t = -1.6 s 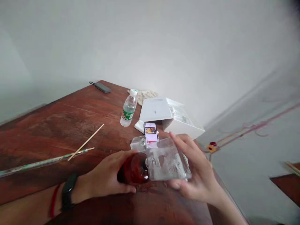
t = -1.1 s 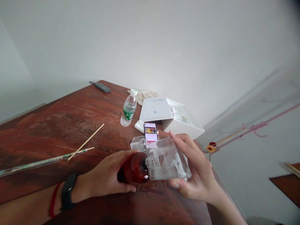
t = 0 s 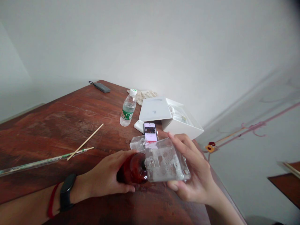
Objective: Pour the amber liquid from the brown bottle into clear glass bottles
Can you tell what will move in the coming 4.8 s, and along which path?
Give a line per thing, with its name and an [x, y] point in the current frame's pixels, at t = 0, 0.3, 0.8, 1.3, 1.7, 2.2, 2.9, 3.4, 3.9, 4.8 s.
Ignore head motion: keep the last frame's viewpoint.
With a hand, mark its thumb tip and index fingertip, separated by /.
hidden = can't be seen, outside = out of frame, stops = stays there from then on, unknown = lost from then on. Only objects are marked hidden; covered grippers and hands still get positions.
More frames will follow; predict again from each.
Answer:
right hand: [168, 183]/[169, 134] [167, 183]/[169, 134] [168, 184]/[168, 133] [167, 184]/[169, 134] [167, 183]/[168, 135] [166, 183]/[168, 136] [169, 187]/[169, 134] [167, 185]/[169, 134] [168, 187]/[170, 135] [168, 190]/[169, 136]

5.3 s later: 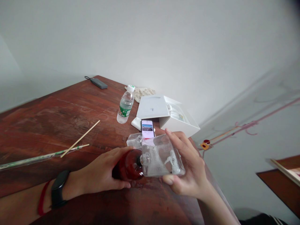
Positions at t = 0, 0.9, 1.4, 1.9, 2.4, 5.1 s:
brown bottle with white label: [128, 166] [130, 164] [128, 162] [122, 155] [114, 139] hidden
clear square bottle: [162, 157] [163, 157] [164, 161] [156, 157] [144, 163] [133, 163]
left hand: [130, 190]/[137, 151] [130, 188]/[137, 150] [128, 184]/[135, 148] [126, 172]/[126, 141] [120, 153]/[112, 129] unknown
right hand: [162, 180]/[166, 130] [163, 175]/[168, 137] [164, 177]/[169, 146] [151, 173]/[157, 145] [140, 181]/[145, 146] unknown

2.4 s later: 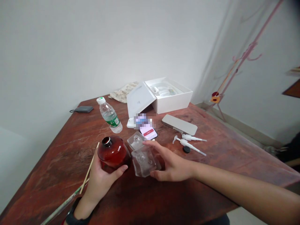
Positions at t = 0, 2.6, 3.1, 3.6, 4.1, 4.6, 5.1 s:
brown bottle with white label: [113, 154] hidden hidden [167, 161] [164, 146] [162, 149] [161, 148]
clear square bottle: [146, 161] [141, 165] stops

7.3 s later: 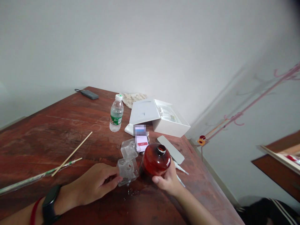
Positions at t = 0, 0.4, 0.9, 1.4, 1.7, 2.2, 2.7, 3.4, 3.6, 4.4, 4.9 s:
brown bottle with white label: [155, 163] [155, 163] [155, 162] [155, 163] [155, 162] [155, 162] [155, 162] [155, 162] [155, 162] [155, 162] [146, 167]
clear square bottle: [127, 171] [127, 171] [127, 171] [127, 171] [127, 171] [127, 171] [127, 171] [127, 171] [127, 170] [127, 170] [118, 171]
left hand: [120, 178]/[116, 189] [120, 177]/[116, 188] [120, 174]/[111, 186] [119, 178]/[110, 189] [119, 177]/[111, 189] [119, 178]/[112, 189] [119, 178]/[114, 188] [121, 179]/[123, 158] [121, 183]/[123, 160] [120, 183]/[124, 162] [115, 177]/[122, 158]
right hand: [153, 182]/[152, 149] [153, 181]/[152, 149] [153, 182]/[151, 147] [151, 180]/[151, 147] [151, 179]/[151, 147] [151, 179]/[151, 147] [151, 179]/[150, 147] [151, 180]/[152, 147] [152, 179]/[152, 147] [152, 180]/[152, 147] [142, 195]/[143, 157]

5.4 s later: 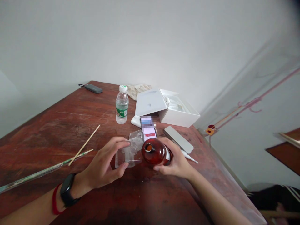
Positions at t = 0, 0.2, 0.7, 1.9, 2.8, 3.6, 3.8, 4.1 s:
clear square bottle: [128, 156] [126, 161] [127, 164] [132, 160] stops
left hand: [124, 161]/[131, 147] [124, 164]/[131, 149] [127, 167]/[133, 152] [126, 164]/[133, 150] [129, 166]/[135, 149] stops

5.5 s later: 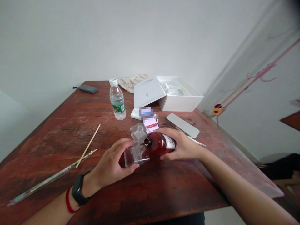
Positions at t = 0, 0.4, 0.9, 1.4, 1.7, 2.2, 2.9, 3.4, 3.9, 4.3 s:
right hand: [160, 160]/[152, 134] [161, 161]/[152, 137] [161, 160]/[152, 139] [163, 155]/[154, 138] [166, 153]/[155, 137] [166, 156]/[154, 138] [165, 158]/[151, 139] [165, 158]/[151, 139] [166, 163]/[151, 138] [166, 163]/[151, 138]

